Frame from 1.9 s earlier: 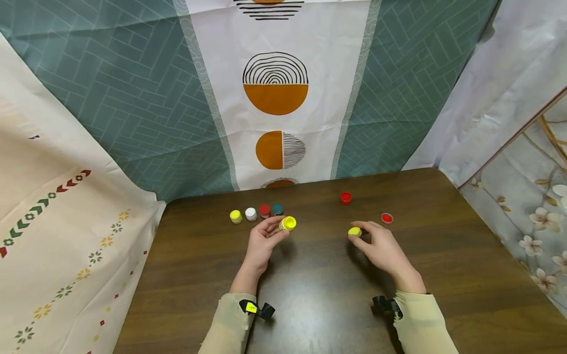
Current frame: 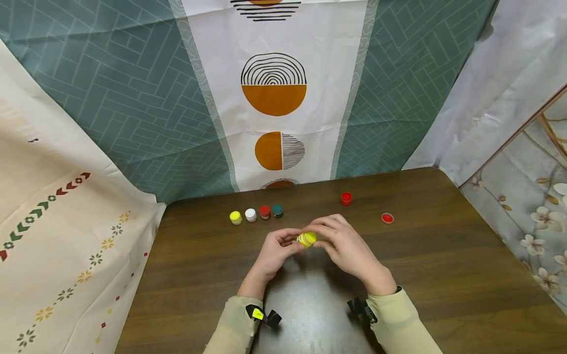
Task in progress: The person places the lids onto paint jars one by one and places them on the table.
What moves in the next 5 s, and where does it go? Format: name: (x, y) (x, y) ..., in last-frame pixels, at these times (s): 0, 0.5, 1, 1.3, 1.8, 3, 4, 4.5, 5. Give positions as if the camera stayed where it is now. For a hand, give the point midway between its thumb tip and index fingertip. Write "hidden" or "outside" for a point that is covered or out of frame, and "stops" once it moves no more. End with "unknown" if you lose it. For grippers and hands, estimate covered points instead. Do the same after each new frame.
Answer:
right hand: (307, 240) (306, 240) (310, 245) (317, 242) (311, 242) (311, 242) (311, 239) (309, 238) (325, 231)

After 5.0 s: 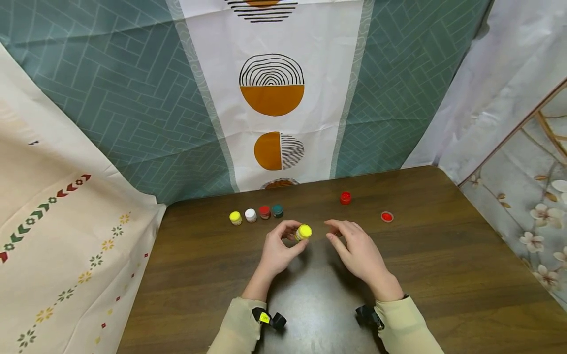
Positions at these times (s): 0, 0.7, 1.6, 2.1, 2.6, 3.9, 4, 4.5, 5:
yellow paint jar: (301, 234) (296, 208) (292, 211) (291, 212) hidden (291, 212) stops
yellow jar lid: (305, 231) (298, 204) (293, 206) (291, 207) hidden (291, 206) stops
red paint jar: (346, 198) (346, 198) (346, 198) (346, 198) (346, 198) (340, 199) (337, 200) (311, 219) (306, 226)
red jar lid: (387, 216) (387, 216) (387, 216) (387, 216) (387, 216) (387, 216) (387, 216) (386, 218) (374, 218)
left hand: (303, 233) (296, 206) (293, 208) (291, 208) (314, 200) (340, 201) (337, 201) (310, 219) (304, 226)
right hand: (324, 230) (341, 231) (342, 233) (341, 235) (360, 227) (392, 222) (391, 220) (378, 216) (376, 211)

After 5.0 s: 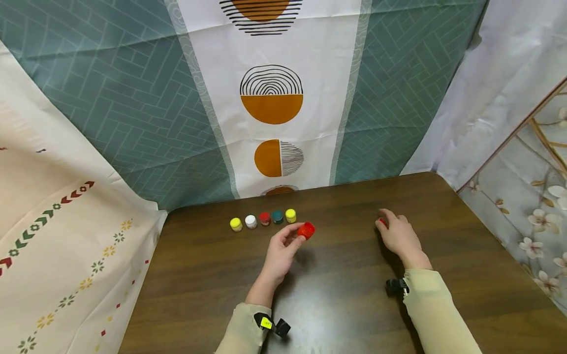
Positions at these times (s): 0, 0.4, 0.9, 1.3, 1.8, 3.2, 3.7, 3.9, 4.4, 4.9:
red paint jar: (306, 231) (310, 234) (317, 240) stops
red jar lid: (372, 223) (359, 223) (331, 234) (326, 237) stops
left hand: (303, 232) (307, 235) (313, 241) (314, 242) (314, 243) (313, 245) (313, 243) (313, 244) (316, 247) (316, 248)
right hand: (375, 217) (356, 222) (325, 236) (323, 239) (320, 241) stops

